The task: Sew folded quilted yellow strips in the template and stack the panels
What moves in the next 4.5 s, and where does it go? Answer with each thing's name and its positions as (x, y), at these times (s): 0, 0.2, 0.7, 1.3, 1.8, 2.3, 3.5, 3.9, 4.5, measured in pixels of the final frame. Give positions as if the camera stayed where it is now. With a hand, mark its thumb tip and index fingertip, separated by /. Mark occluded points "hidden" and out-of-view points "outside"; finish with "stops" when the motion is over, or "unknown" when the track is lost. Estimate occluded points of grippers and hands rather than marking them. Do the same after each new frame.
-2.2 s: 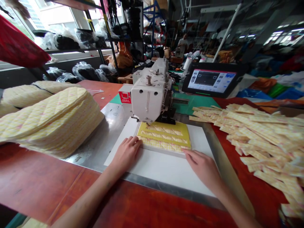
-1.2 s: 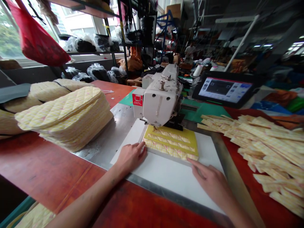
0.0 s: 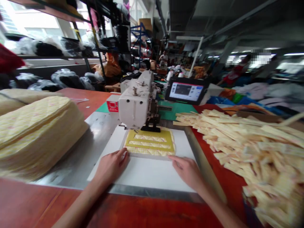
folded yellow fabric strip: hidden hidden (232, 125) (168, 169) (162, 191) (160, 197) (173, 148) (157, 139) (154, 140)
left hand: (126, 155)/(127, 152) (125, 156)/(125, 151) (126, 155)/(127, 151) (146, 155)/(148, 155) (162, 166)/(160, 169) (159, 165)/(157, 166) (107, 144)/(137, 142) (122, 149)/(131, 148) (132, 143)/(138, 140)
right hand: (173, 161)/(167, 157) (196, 141)/(190, 139) (212, 126)/(214, 127) (163, 152)/(159, 162) (161, 161)/(161, 164) (161, 165)/(160, 167) (154, 140)/(152, 141) (138, 139)/(136, 143) (139, 144)/(132, 137)

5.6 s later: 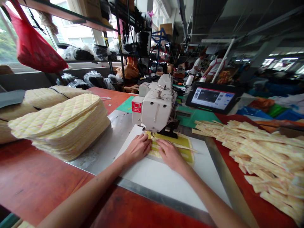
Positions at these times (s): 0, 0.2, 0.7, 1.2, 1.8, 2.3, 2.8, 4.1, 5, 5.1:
folded yellow fabric strip: (176, 146) (177, 146) (174, 143) (174, 145) (173, 144) (148, 139) (144, 137) stops
left hand: (152, 144)/(152, 144) (153, 145)/(154, 145) (150, 143)/(151, 142) (149, 148)/(150, 147) (148, 144)/(150, 145) (156, 149)/(159, 144) (148, 143)/(146, 144) (150, 145)/(147, 144) (156, 144)/(153, 145) (156, 144)/(153, 145)
right hand: (160, 147)/(154, 142) (162, 148)/(155, 142) (162, 144)/(156, 138) (163, 149)/(157, 141) (182, 148)/(175, 147) (163, 147)/(156, 146) (148, 144)/(148, 143) (150, 146)/(150, 147) (161, 142)/(162, 142) (161, 142)/(162, 142)

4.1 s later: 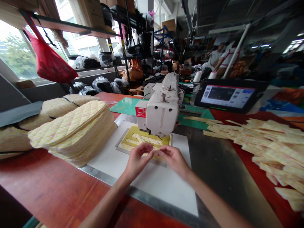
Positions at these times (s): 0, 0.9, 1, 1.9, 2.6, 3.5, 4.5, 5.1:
left hand: (157, 152)/(154, 150) (164, 149)/(161, 150) (163, 149)/(160, 149) unknown
right hand: (157, 152)/(157, 153) (169, 147)/(170, 146) (169, 146)/(170, 146) (168, 147)/(168, 147) (166, 149)/(159, 144) (168, 148)/(159, 145) (168, 149)/(160, 145) (173, 150)/(166, 150)

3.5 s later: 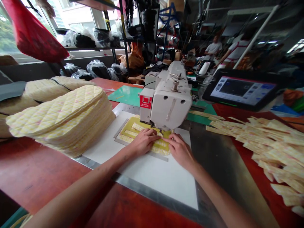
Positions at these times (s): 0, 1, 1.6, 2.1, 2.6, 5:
yellow quilted fabric panel: (145, 136) (145, 136) (145, 136) (145, 136) (178, 147) outside
folded yellow fabric strip: (148, 132) (149, 129) (152, 132) (156, 134) (183, 140) hidden
left hand: (152, 141)/(162, 138) (151, 138)/(156, 135) (155, 142)/(160, 140) (163, 145)/(166, 144) (171, 163)/(176, 162) unknown
right hand: (170, 142)/(161, 138) (170, 142)/(162, 138) (175, 145)/(168, 144) (182, 150)/(177, 150) (222, 175)/(210, 159) unknown

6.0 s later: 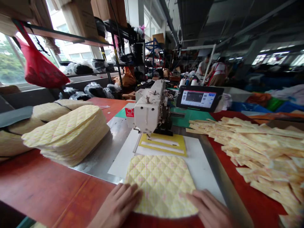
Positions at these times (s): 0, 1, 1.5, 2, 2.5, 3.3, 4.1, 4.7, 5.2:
yellow quilted fabric panel: (160, 185) (162, 148) stops
left hand: (135, 203)/(143, 189) (140, 154)/(143, 154) (139, 157)/(143, 155) (140, 157)/(141, 157) (140, 158)/(141, 158) (138, 156)/(140, 153) stops
right hand: (203, 204)/(185, 195) (188, 162)/(184, 161) (188, 162)/(184, 160) (187, 163)/(183, 161) (189, 163)/(184, 160) (190, 164)/(184, 161) stops

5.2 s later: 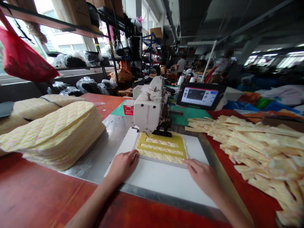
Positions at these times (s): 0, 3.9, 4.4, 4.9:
left hand: (136, 157)/(138, 155) (137, 155)/(138, 153) (137, 156)/(138, 154) (127, 128)/(166, 129)
right hand: (188, 164)/(182, 163) (227, 135)/(195, 138) (242, 144)/(213, 148) (246, 145)/(221, 155)

